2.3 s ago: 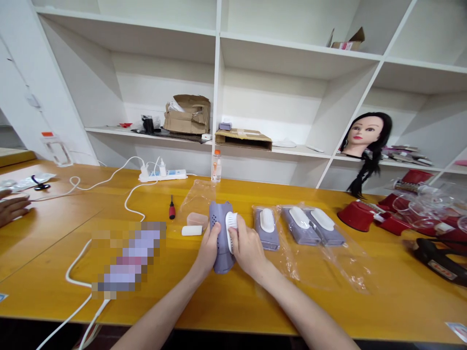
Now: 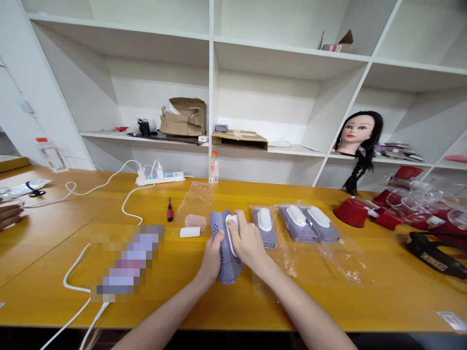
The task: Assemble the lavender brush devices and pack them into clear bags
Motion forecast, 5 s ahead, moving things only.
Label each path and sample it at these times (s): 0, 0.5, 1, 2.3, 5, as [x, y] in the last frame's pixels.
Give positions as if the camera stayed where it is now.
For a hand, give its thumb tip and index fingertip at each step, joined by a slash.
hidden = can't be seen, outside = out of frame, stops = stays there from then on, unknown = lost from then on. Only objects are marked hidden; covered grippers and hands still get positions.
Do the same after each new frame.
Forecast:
lavender brush device with white bristle pad: [226, 247] [220, 244] [224, 246] [188, 220] [222, 272]
small white roller piece: [190, 231] [190, 231] [190, 231] hidden [247, 238]
right hand: [231, 220]/[232, 219] [230, 227]/[229, 230] [232, 219]/[233, 225] unknown

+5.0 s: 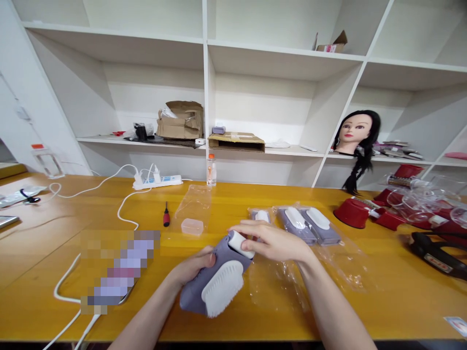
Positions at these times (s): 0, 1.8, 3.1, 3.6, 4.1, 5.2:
lavender brush device with white bristle pad: [217, 279] [200, 275] [218, 269] [213, 269] [203, 233] [195, 229]
small white roller piece: [242, 244] [216, 233] [235, 231] [229, 228] hidden hidden
translucent plastic cap: [192, 227] [187, 227] [232, 228] [225, 226] [197, 204] [186, 201]
clear plastic bag: [193, 205] [193, 205] [193, 205] [193, 205] [193, 205] [225, 217]
left hand: [215, 256]/[226, 258] [185, 241]/[229, 260] [216, 240]/[234, 248] [213, 235]/[235, 256] [187, 215]/[211, 212] [177, 217]/[200, 212]
right hand: [240, 244]/[230, 240] [183, 232]/[181, 226] [243, 229]/[231, 214] [236, 234]/[225, 219] [233, 222]/[229, 218] [229, 244]/[229, 243]

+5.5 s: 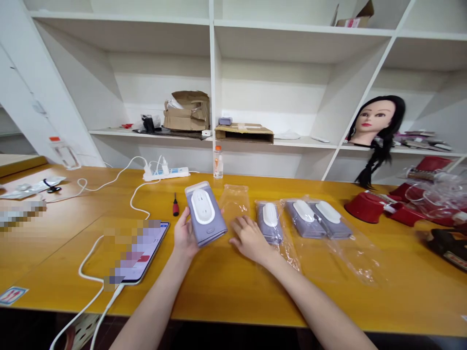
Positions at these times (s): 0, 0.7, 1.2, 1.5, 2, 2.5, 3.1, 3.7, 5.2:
lavender brush device with white bristle pad: [205, 214] [203, 215] [204, 215] [204, 215] [206, 217] [220, 249] [214, 261] [215, 255] [227, 238]
translucent plastic cap: [198, 187] [196, 186] [197, 186] [198, 186] [201, 186] [231, 214] [234, 227] [229, 221] hidden
clear plastic bag: [236, 206] [229, 211] [227, 207] [229, 210] [235, 208] [230, 201] [237, 204] [248, 197] [239, 198]
left hand: [191, 206]/[208, 200] [189, 207]/[208, 199] [189, 206]/[209, 199] [190, 206]/[210, 200] [193, 206]/[212, 201] [217, 235]/[231, 235] [214, 247]/[222, 236] [217, 240]/[223, 232] [216, 227]/[225, 224]
right hand: [231, 240]/[230, 227] [233, 238]/[231, 243] [231, 238]/[228, 233] [233, 239]/[231, 239] [230, 235]/[237, 237] [238, 234]/[236, 238] [239, 220]/[244, 225] [233, 229]/[233, 236] [232, 223]/[231, 218]

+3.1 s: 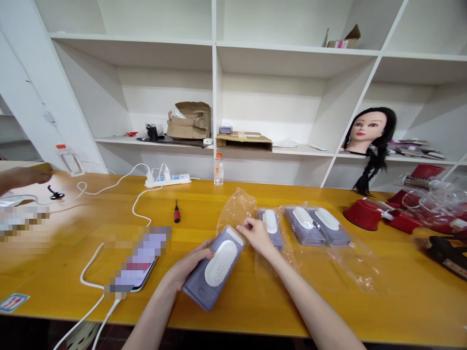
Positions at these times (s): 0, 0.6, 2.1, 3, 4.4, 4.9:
lavender brush device with white bristle pad: [215, 268] [216, 262] [227, 245] [230, 226] [235, 236] [235, 233]
clear plastic bag: [237, 211] [248, 205] [240, 206] [227, 218] [234, 245] [235, 245]
left hand: [215, 255]/[222, 243] [218, 247]/[223, 239] [217, 234]/[226, 231] [232, 250]/[220, 213] [231, 250]/[230, 226] [228, 245]/[227, 237]
right hand: [239, 227]/[244, 233] [234, 236]/[234, 243] [233, 230]/[232, 226] [232, 235]/[228, 232] [240, 224]/[234, 229] [237, 232]/[242, 236]

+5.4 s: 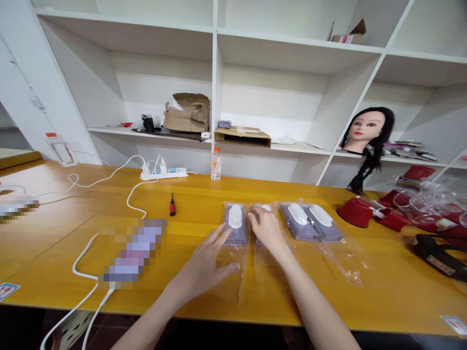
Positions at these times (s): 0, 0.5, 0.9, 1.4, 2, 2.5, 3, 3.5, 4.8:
lavender brush device with white bristle pad: [235, 224] [244, 222] [245, 220] [245, 220] [241, 219] [239, 220] [234, 222] [234, 211] [221, 217]
clear plastic bag: [234, 245] [244, 241] [246, 242] [246, 242] [236, 237] [234, 241] [234, 243] [239, 242] [232, 249]
bagged lavender brush device: [263, 222] [270, 220] stops
left hand: [235, 262]/[232, 227] [251, 245]/[242, 224] [235, 244]/[233, 227] [226, 248]/[230, 233] [230, 219]/[229, 218] [237, 224]/[238, 221] [230, 219]/[236, 223] [234, 220]/[237, 216] [217, 206]/[225, 208]
right hand: [252, 213]/[250, 212] [265, 229]/[261, 221] [264, 221]/[260, 215] [262, 229]/[255, 219] [238, 254]/[229, 242] [242, 235]/[242, 228] [245, 235]/[239, 219] [243, 221]/[240, 222] [249, 231]/[244, 213]

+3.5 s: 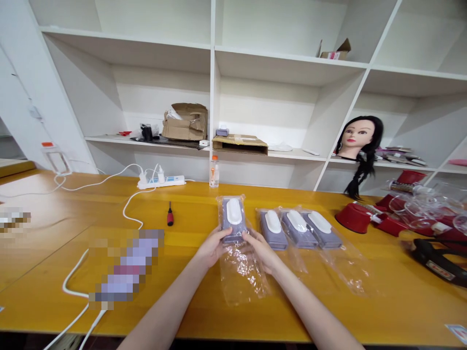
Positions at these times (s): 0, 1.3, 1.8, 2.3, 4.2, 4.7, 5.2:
lavender brush device with white bristle pad: [233, 220] [220, 226] [234, 230] [238, 232] stops
clear plastic bag: [239, 252] [232, 260] [242, 267] stops
left hand: [234, 229]/[236, 224] [215, 215]/[224, 216] [227, 221]/[237, 225] [228, 224]/[226, 224] [233, 247]/[231, 236] stops
right hand: [243, 230]/[239, 231] [248, 240]/[243, 222] [240, 239]/[242, 230] [244, 240]/[245, 231] unknown

